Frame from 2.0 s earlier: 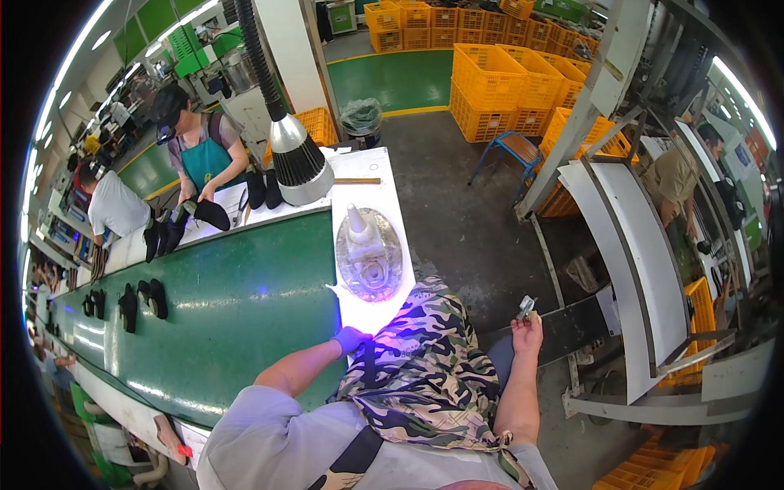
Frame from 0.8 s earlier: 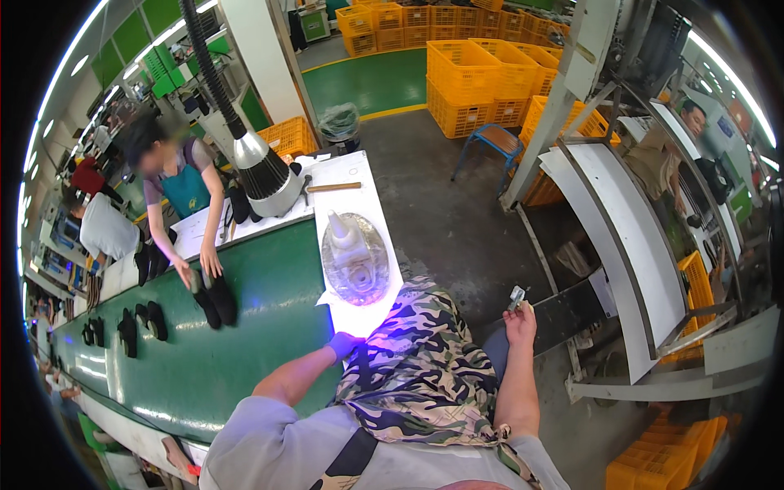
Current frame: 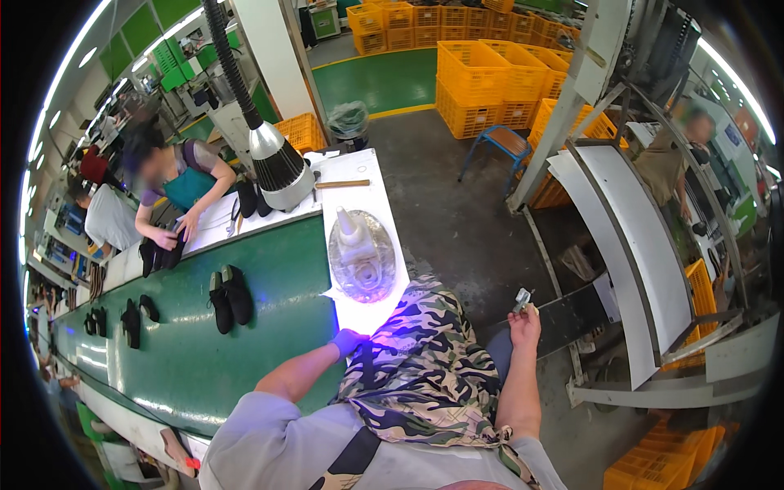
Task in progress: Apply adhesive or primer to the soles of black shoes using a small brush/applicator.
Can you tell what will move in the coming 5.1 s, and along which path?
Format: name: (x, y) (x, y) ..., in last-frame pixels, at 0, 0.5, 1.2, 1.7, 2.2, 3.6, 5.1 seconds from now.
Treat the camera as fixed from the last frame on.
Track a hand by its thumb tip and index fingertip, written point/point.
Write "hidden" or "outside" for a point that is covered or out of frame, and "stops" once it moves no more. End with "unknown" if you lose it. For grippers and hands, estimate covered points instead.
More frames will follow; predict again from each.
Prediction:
small applicator brush: (522, 300) (521, 300) (521, 300) (522, 301) (529, 299) (374, 272) (378, 253)
black shoe: (238, 295) (238, 295) (238, 295) (238, 295) (238, 295) (261, 319) (285, 296)
left hand: (369, 337)/(365, 345) (370, 336)/(364, 345) (369, 337)/(364, 345) (368, 336)/(364, 345) (351, 325)/(354, 331) (270, 368)/(272, 364) (328, 307)/(321, 282)
right hand: (533, 304)/(529, 304) (532, 305)/(529, 304) (532, 304)/(529, 305) (533, 305)/(529, 306) (538, 301)/(532, 302) (381, 275)/(380, 271) (379, 250)/(386, 244)

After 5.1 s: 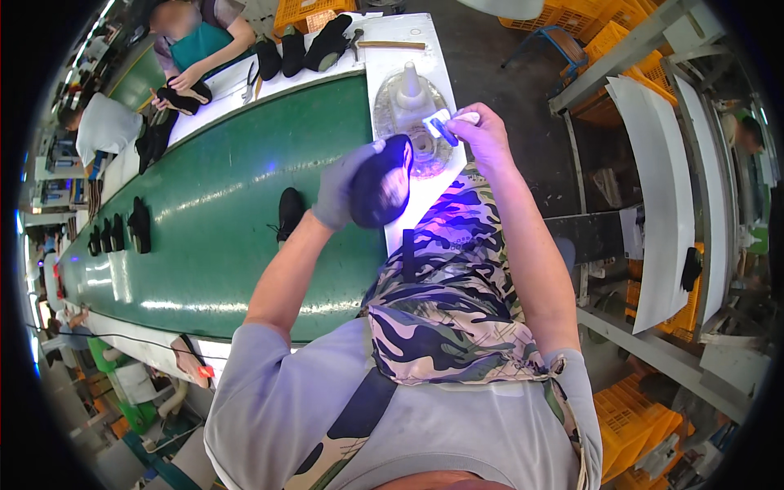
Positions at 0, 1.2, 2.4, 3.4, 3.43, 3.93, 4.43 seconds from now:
small applicator brush: (446, 126) (404, 129) (409, 119) (396, 179) (396, 181) (414, 189) (431, 184)
black shoe: (382, 181) (372, 159) (373, 194) (364, 194) (366, 195) (376, 199) (386, 197)
left hand: (380, 186)/(376, 155) (365, 159)/(364, 123) (367, 211)/(380, 194) (352, 170)/(370, 172) (352, 171)/(371, 172) (385, 188)/(381, 173) (379, 192)/(391, 180)
right hand: (448, 122)/(456, 118) (412, 124)/(419, 115) (414, 118)/(421, 109) (405, 177)/(416, 164) (406, 178)/(417, 166) (423, 189)/(435, 178) (437, 185)/(452, 178)

